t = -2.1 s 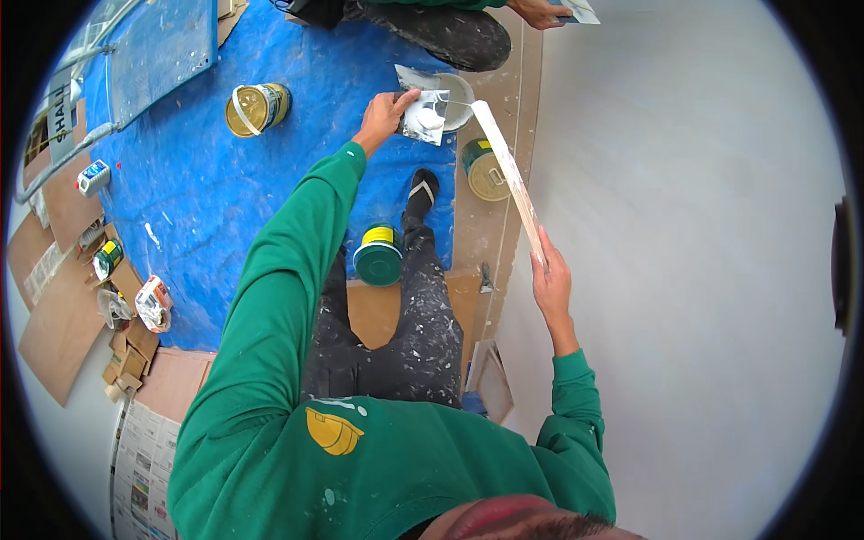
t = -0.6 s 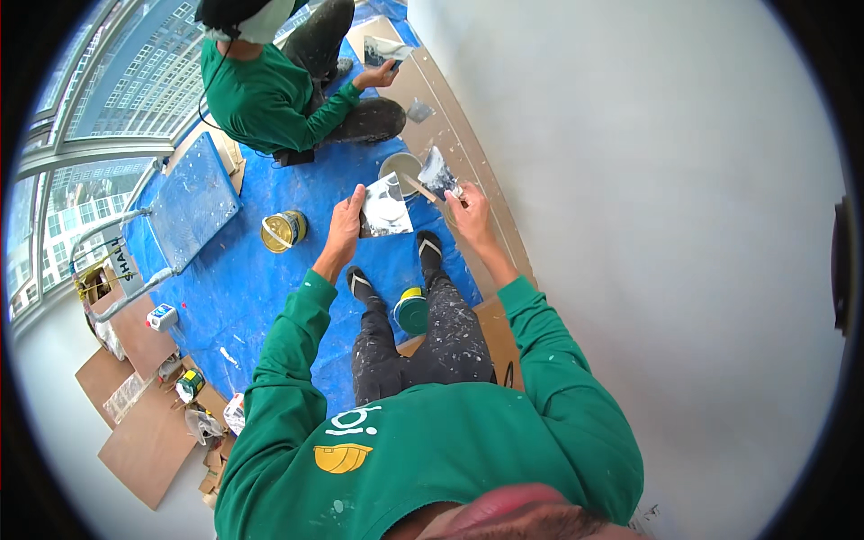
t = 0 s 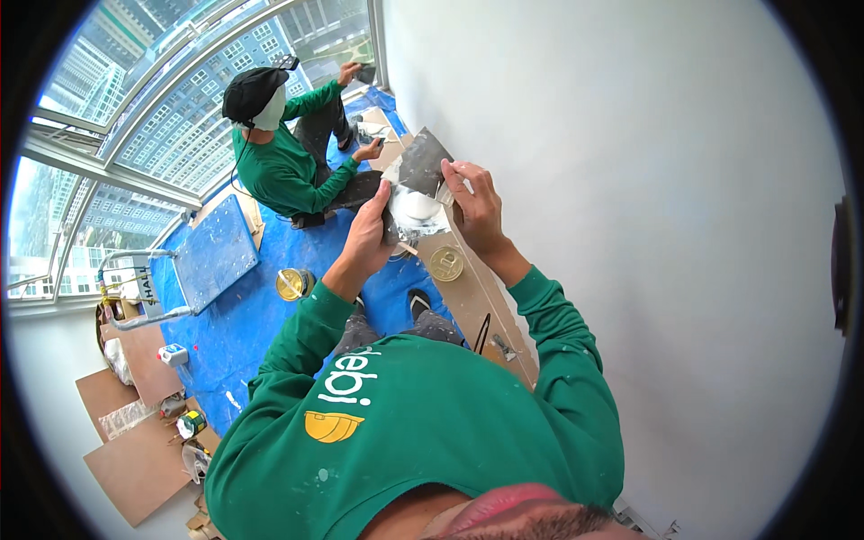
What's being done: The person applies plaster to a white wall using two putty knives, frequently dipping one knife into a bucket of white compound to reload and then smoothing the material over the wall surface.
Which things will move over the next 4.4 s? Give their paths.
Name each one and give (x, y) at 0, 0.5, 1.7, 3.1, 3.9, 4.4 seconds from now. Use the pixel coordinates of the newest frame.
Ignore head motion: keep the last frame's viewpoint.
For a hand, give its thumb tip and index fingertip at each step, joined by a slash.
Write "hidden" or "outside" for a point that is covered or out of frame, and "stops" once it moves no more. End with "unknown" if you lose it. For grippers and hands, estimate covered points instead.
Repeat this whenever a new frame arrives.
rectangular metal putty blade: (413, 212) (389, 165) (504, 232) (547, 254) (545, 234) (484, 253)
wide tapered putty knife: (424, 162) (464, 160) (550, 335) (519, 292) (545, 292) (583, 343)
left hand: (382, 180)/(409, 188) (354, 135)/(382, 131) (490, 190)/(510, 208) (530, 197)/(549, 225) (512, 202)/(503, 229) (475, 209)/(471, 230)
right hand: (459, 190)/(444, 163) (462, 189)/(451, 193) (524, 320)/(518, 340) (532, 311)/(538, 293) (555, 327)/(559, 312) (562, 360)/(599, 351)

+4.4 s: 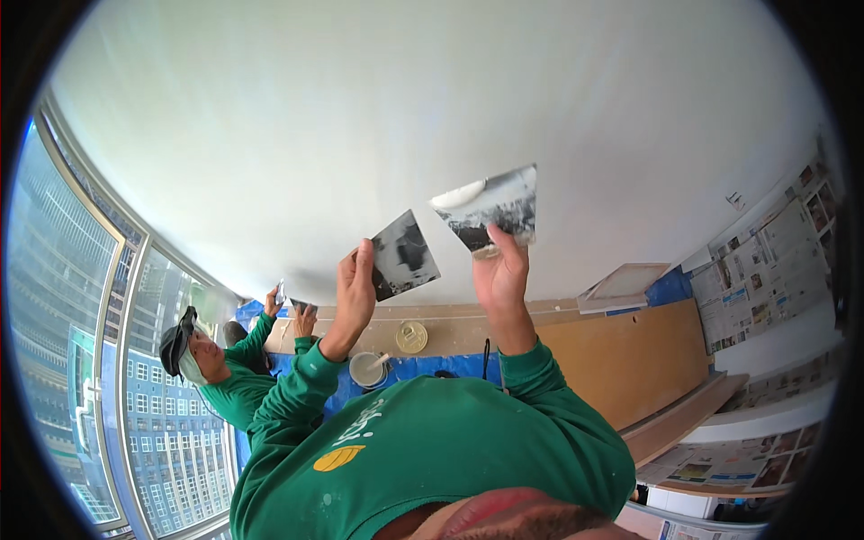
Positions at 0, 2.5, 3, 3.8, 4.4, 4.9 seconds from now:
rectangular metal putty blade: (401, 256) (317, 321) (310, 314) (325, 310) (353, 254) (391, 225)
wide tapered putty knife: (489, 209) outside outside (430, 146) (420, 182) (422, 218)
left hand: (369, 245)/(382, 259) (304, 322)/(310, 335) (298, 308)/(304, 323) (304, 309)/(312, 311) (324, 244)/(346, 241) (368, 197)/(398, 205)
right hand: (494, 228)/(499, 201) outside outside (437, 164)/(428, 135) (421, 199)/(422, 183) (433, 239)/(411, 222)

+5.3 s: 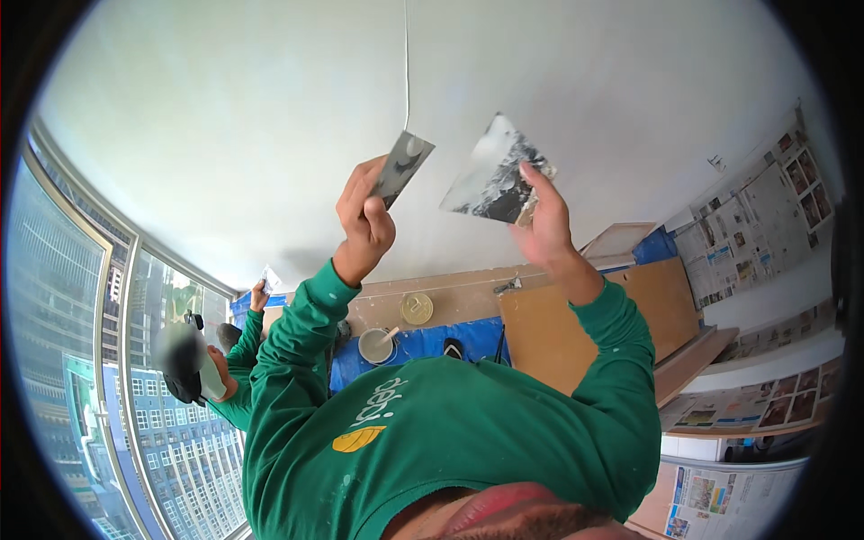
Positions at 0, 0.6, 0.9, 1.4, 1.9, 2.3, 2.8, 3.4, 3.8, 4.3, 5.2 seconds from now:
rectangular metal putty blade: (401, 167) (381, 263) (359, 316) (354, 302) (338, 301) (332, 305) (355, 282) (391, 221) (340, 224) (334, 244) (336, 259)
wide tapered putty knife: (497, 175) outside outside outside (475, 48) (462, 118) (437, 161) (436, 181) outside outside (444, 131)
left hand: (378, 193)/(395, 161) (368, 268)/(373, 259) (335, 315)/(352, 323) (329, 301)/(348, 309) (314, 296)/(327, 296) (308, 306)/(327, 312) (321, 279)/(340, 279) (351, 193)/(384, 191) (296, 215)/(322, 200) (300, 237)/(324, 227) (308, 249)/(326, 242)
right hand: (517, 172)/(503, 159) outside outside outside (489, 63)/(474, 38) (468, 131)/(458, 107) (446, 174)/(439, 156) (445, 202)/(424, 193) outside outside (447, 148)/(439, 123)

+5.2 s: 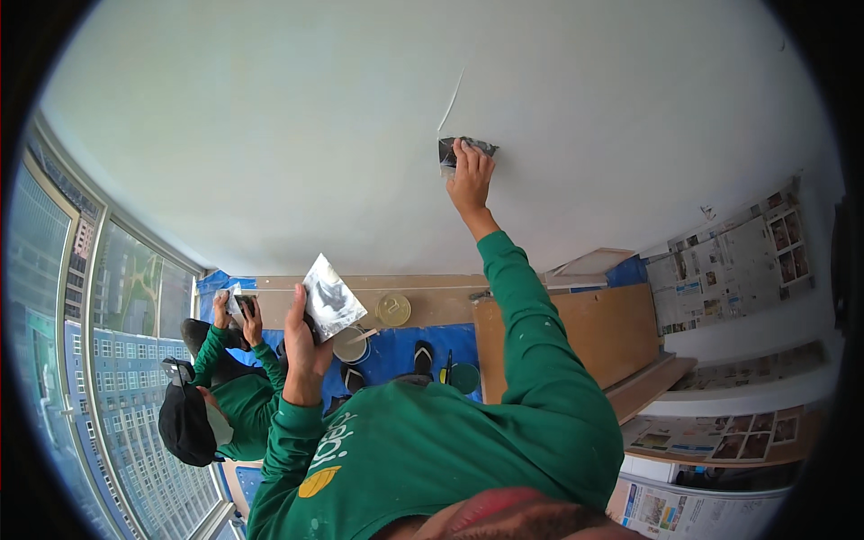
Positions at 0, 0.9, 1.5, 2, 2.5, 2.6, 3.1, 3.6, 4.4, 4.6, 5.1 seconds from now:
rectangular metal putty blade: (329, 300) (391, 264) (310, 214) (351, 246) (339, 319) (336, 322) (335, 299) (331, 295) (318, 305) (325, 281) (346, 256)
wide tapered putty knife: (459, 151) (448, 261) (465, 228) (438, 167) hidden hidden outside (460, 41) (401, 157) (386, 185) (432, 180)
left hand: (297, 287)/(318, 277) (365, 234)/(400, 236) (255, 260)/(286, 213) (344, 281)/(344, 247) (327, 332)/(332, 314) (321, 333)/(327, 317) (318, 310)/(326, 296) (312, 303)/(323, 292) (287, 312)/(305, 311) (281, 274)/(312, 266) (295, 230)/(337, 213)
right hand: (458, 169)/(457, 141) (447, 293)/(433, 293) (500, 221)/(480, 194) (491, 140)/(466, 134) unknown

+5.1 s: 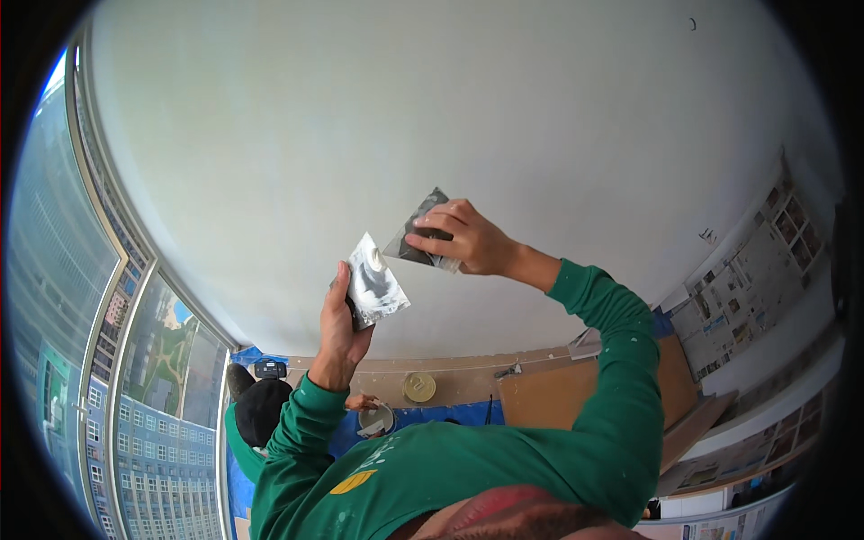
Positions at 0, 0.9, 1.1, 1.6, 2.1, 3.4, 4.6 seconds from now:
rectangular metal putty blade: (373, 283) (345, 341) (343, 344) (333, 356) (339, 351) (408, 387) (407, 407)
wide tapered putty knife: (427, 232) (427, 81) (421, 147) (413, 226) (445, 379) (418, 434) (441, 370)
left hand: (340, 263)/(367, 257) (316, 329)/(334, 321) (315, 331)/(332, 324) (305, 343)/(323, 337) (310, 335)/(333, 333) (362, 370)/(390, 370) (422, 399)/(424, 401)
right hand: (438, 245)/(413, 235) (433, 85)/(433, 64) (425, 155)/(420, 134) (419, 233)/(414, 215) (450, 372)/(446, 368) (429, 421)/(423, 397) (467, 362)/(457, 354)

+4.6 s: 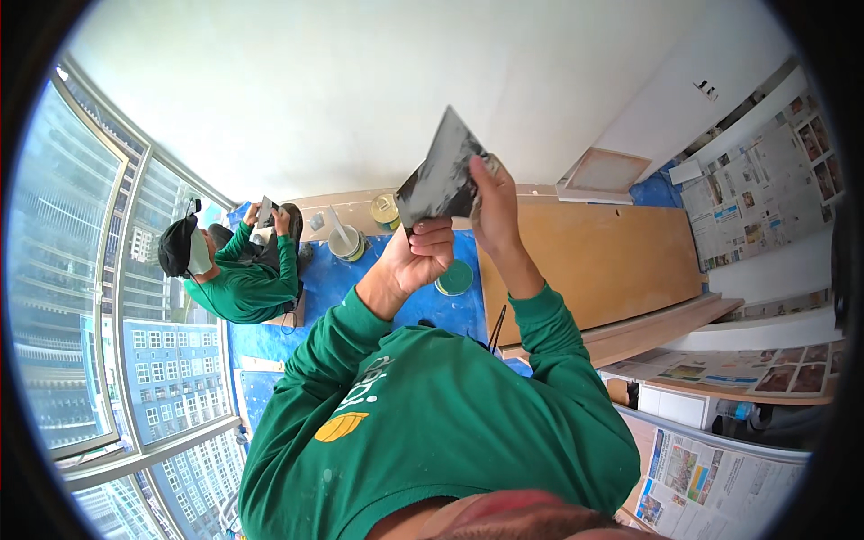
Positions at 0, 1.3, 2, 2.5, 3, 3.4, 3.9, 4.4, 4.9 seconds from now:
rectangular metal putty blade: (410, 213) (430, 264) (283, 235) (315, 258) (363, 297) (372, 292) (351, 277) (358, 294) (359, 292)
wide tapered putty knife: (445, 170) (465, 184) (354, 228) (323, 251) (360, 250) (371, 252) (337, 275) (344, 293) (344, 293)
wooden stirring stick: (339, 227) (339, 227) (339, 227) (339, 227) (339, 227) (339, 227) (339, 227) (365, 246) (366, 249)
left hand: (427, 202)/(429, 203) (401, 253)/(402, 278) (256, 240)/(279, 239) (300, 260)/(319, 268) (348, 305)/(360, 301) (359, 298)/(369, 291) (337, 285)/(346, 280) (344, 299)/(353, 299) (346, 297)/(357, 299)
right hand: (474, 159)/(462, 153) (491, 184)/(484, 169) (363, 240)/(351, 221) (339, 259)/(326, 253) (361, 248)/(361, 246) (370, 244)/(372, 247) (345, 240)/(339, 233) (373, 239)/(373, 234) (373, 246)/(380, 245)

